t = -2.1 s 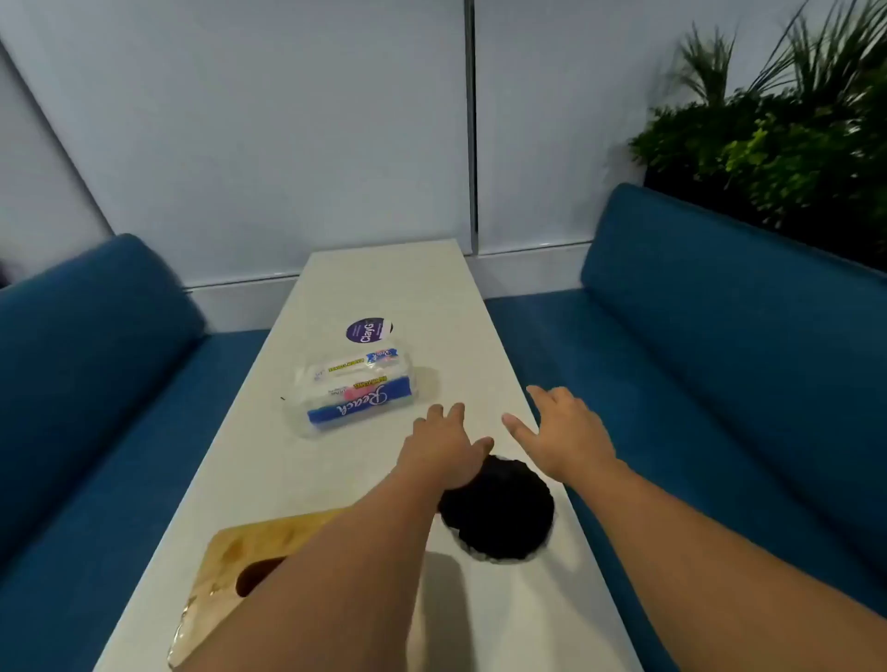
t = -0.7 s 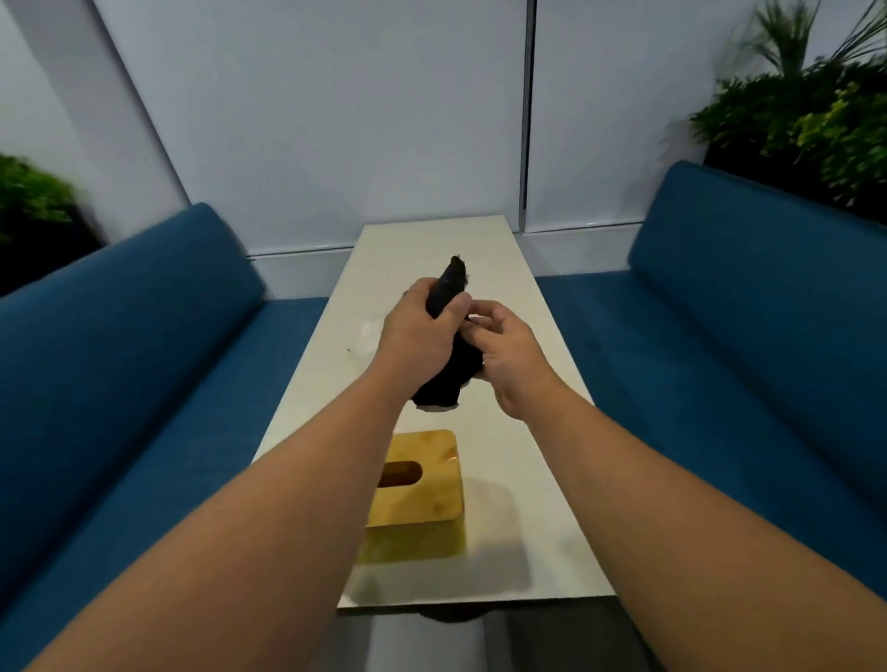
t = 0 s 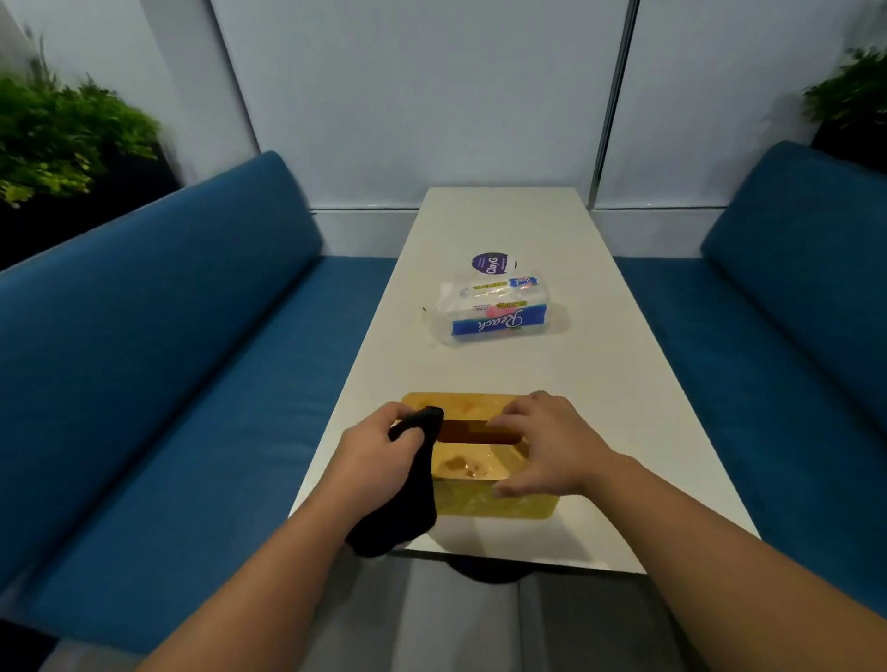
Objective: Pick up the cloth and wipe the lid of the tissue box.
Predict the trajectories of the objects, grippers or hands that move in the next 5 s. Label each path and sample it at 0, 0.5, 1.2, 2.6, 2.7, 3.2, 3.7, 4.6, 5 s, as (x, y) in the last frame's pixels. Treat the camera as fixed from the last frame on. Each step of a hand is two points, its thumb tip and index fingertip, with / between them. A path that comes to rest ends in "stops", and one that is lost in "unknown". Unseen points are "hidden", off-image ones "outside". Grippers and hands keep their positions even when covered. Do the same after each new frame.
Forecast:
black cloth: (406, 488) (422, 504) (440, 482) (434, 475) (434, 473) (432, 469) (431, 457) (600, 483) (661, 524)
wooden slotted tissue box lid: (475, 432) (474, 434) (479, 434) (474, 434) (474, 432) (473, 432) (483, 409) (646, 426) (703, 476)
left hand: (416, 425)/(425, 418) (422, 438)/(437, 427) (490, 463)/(484, 450) (478, 448)/(474, 444) (478, 447)/(474, 440) (479, 439)/(475, 434) (475, 427)/(476, 410) (645, 462)/(636, 433) (692, 506)/(678, 484)
right hand: (487, 484)/(484, 418) (491, 484)/(485, 443) (490, 482)/(487, 445) (486, 482)/(487, 447) (483, 479)/(484, 444) (484, 469)/(484, 439) (481, 455)/(497, 425) (644, 481)/(644, 448) (710, 525)/(697, 489)

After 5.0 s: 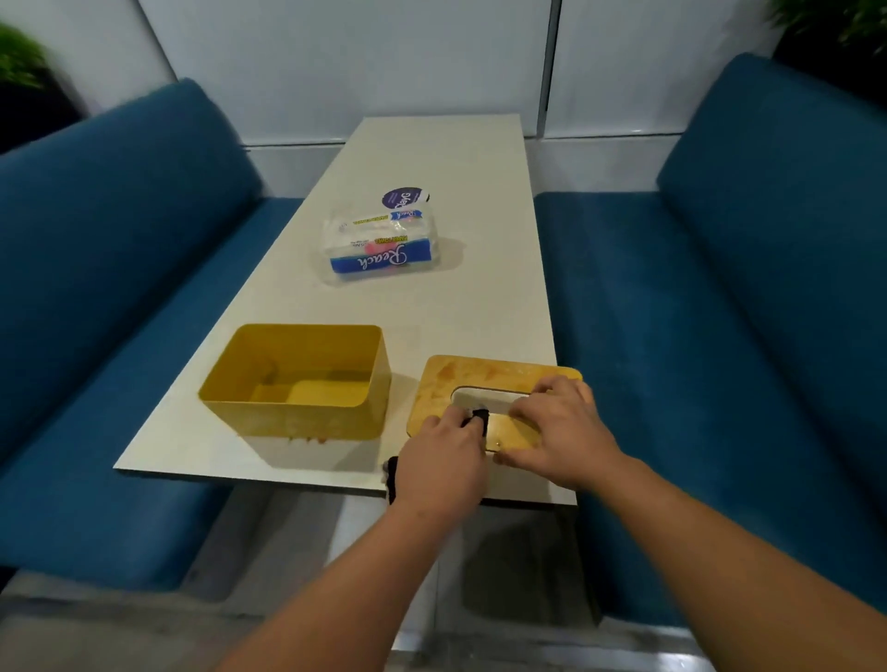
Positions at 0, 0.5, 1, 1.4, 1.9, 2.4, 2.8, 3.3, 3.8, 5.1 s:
black cloth: (438, 449) (437, 431) (445, 461) (441, 462) (408, 502) (424, 466) (418, 460) (416, 474) (401, 463) (396, 463)
wooden slotted tissue box lid: (496, 403) (483, 422) (480, 424) (481, 421) (485, 425) stops
left hand: (481, 432)/(483, 412) (442, 422)/(443, 410) (486, 451)/(491, 431) (476, 458)/(483, 441) (438, 450)/(445, 441) (460, 480)/(468, 450) (462, 441)/(468, 427) (453, 465)/(470, 442) (432, 465)/(443, 445) (447, 448)/(455, 450)
right hand: (492, 450)/(505, 417) (477, 471)/(487, 426) (481, 462)/(484, 429) (479, 461)/(487, 426) (484, 466)/(492, 430) (469, 455)/(474, 424) (470, 455)/(473, 426) (471, 462)/(479, 433) (454, 458)/(459, 422) (456, 454)/(458, 426)

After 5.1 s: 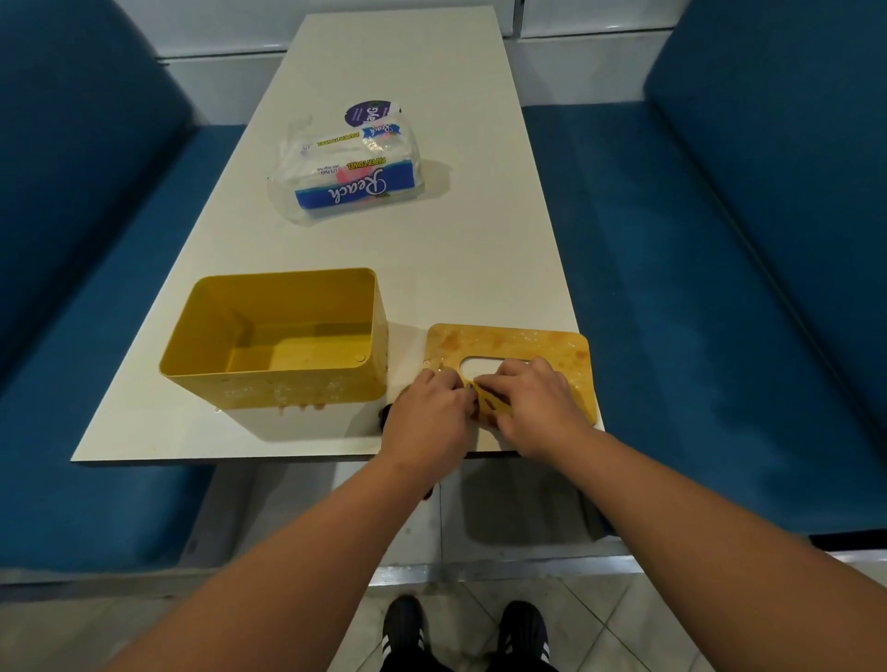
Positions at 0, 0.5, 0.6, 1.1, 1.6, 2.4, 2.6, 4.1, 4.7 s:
black cloth: (409, 423) (426, 444) (399, 439) (388, 441) (398, 445) (402, 419) (404, 428) (409, 408) (410, 407)
wooden slotted tissue box lid: (507, 373) (511, 376) (517, 382) (519, 389) stops
left hand: (465, 401)/(472, 402) (478, 409)/(490, 400) (449, 402)/(460, 389) (427, 411)/(434, 399) (447, 419)/(454, 407) (454, 403)/(467, 373) (455, 415)/(469, 387) (458, 391)/(461, 363) (445, 370)/(446, 362)
right hand: (474, 406)/(471, 376) (480, 408)/(473, 377) (480, 420)/(478, 381) (469, 427)/(471, 391) (468, 427)/(470, 390) (469, 425)/(469, 393) (470, 427)/(470, 393) (484, 434)/(491, 350) (484, 432)/(492, 346)

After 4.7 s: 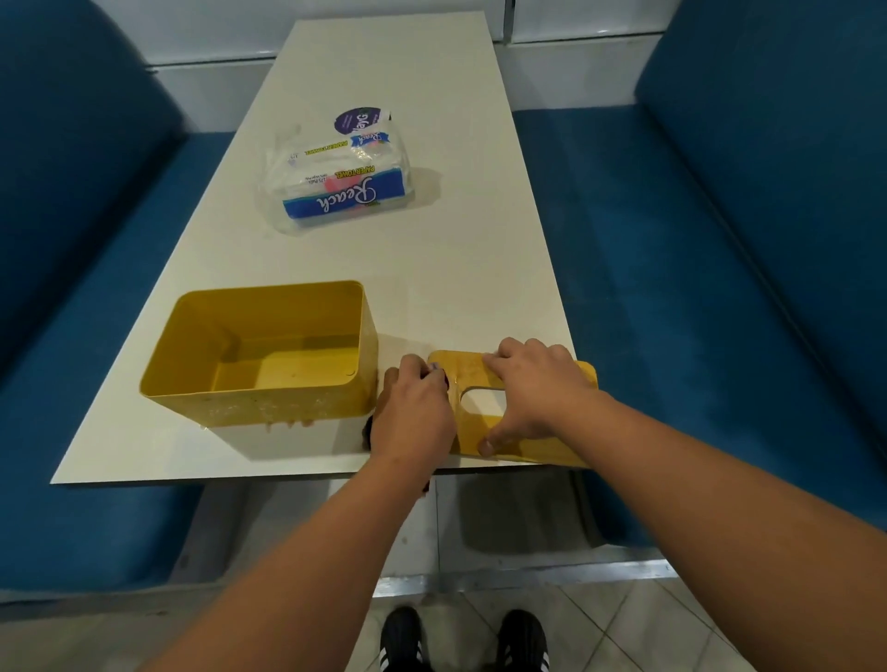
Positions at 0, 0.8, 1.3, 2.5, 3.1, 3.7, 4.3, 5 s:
black cloth: (401, 421) (412, 394) (406, 400) (411, 398) (395, 435) (397, 447) (405, 460) (388, 448)
wooden slotted tissue box lid: (510, 406) (509, 405) (509, 405) (510, 405) (507, 405) (507, 405) (510, 405) (484, 402)
left hand: (436, 383)/(437, 374) (449, 375)/(459, 350) (470, 376)/(481, 355) (449, 379)/(461, 347) (442, 426)/(458, 386) (439, 455)/(459, 417) (463, 452)/(470, 412) (431, 437)/(444, 398)

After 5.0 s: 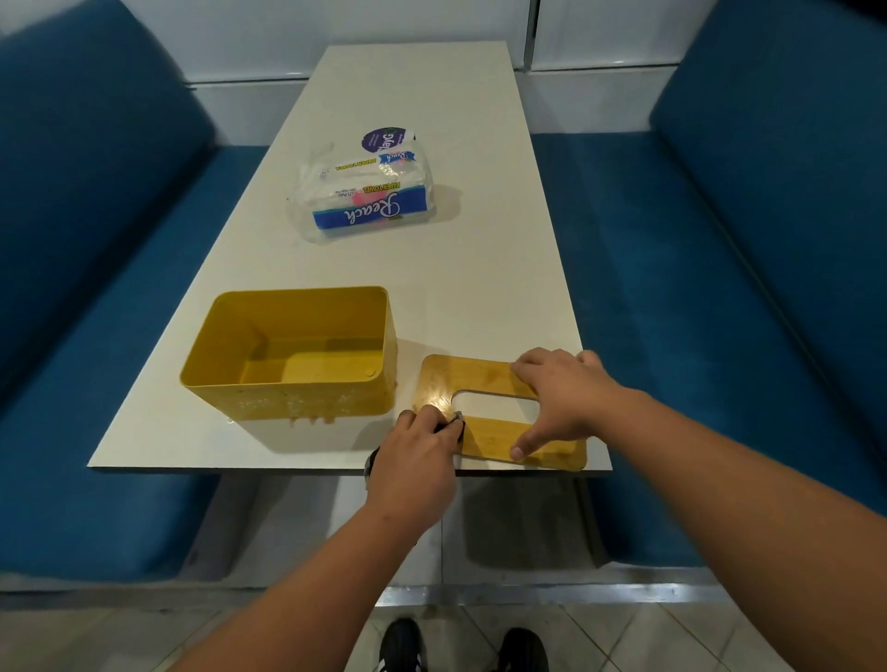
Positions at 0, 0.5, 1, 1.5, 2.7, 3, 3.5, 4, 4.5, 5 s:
black cloth: (406, 448) (437, 453) (425, 461) (434, 458) (446, 404) (443, 409) (434, 391) (446, 404) (416, 430) (430, 423)
left hand: (447, 439)/(460, 402) (490, 448)/(499, 407) (478, 435)/(475, 398) (490, 445)/(497, 407) (507, 379)/(505, 364) (506, 382)/(504, 371) (488, 365)/(487, 355) (500, 378)/(505, 366) (454, 391)/(450, 375) (474, 385)/(473, 361)

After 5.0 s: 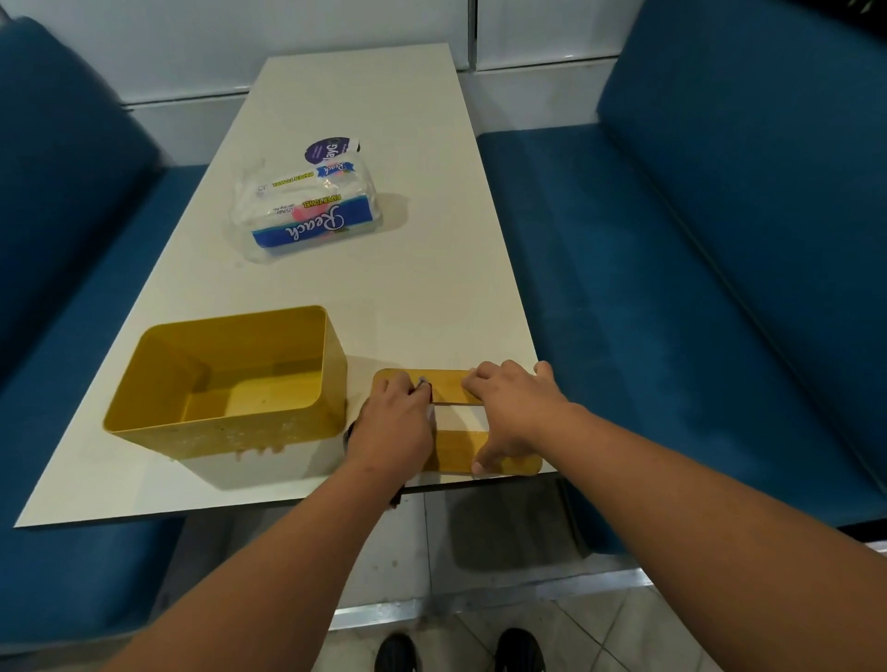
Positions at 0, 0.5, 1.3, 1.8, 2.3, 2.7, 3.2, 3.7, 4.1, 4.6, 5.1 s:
black cloth: (383, 441) (396, 419) (410, 472) (506, 389) (569, 439) (561, 469) (515, 455) (512, 455) (516, 463) (526, 455) (536, 471)
left hand: (425, 398)/(424, 372) (449, 388)/(444, 375) (431, 404)/(446, 378) (458, 318)/(485, 312) (460, 428)/(463, 415) (461, 431)/(464, 420) (449, 426)/(460, 416) stops
right hand: (468, 464)/(460, 378) (470, 462)/(460, 379) (468, 450)/(462, 388) (460, 337)/(456, 315) (533, 390)/(531, 375) (510, 424)/(509, 412) (488, 483)/(484, 453) (477, 456)/(478, 424) (492, 479)/(497, 454) (502, 467)/(504, 445) (509, 452)/(508, 431)

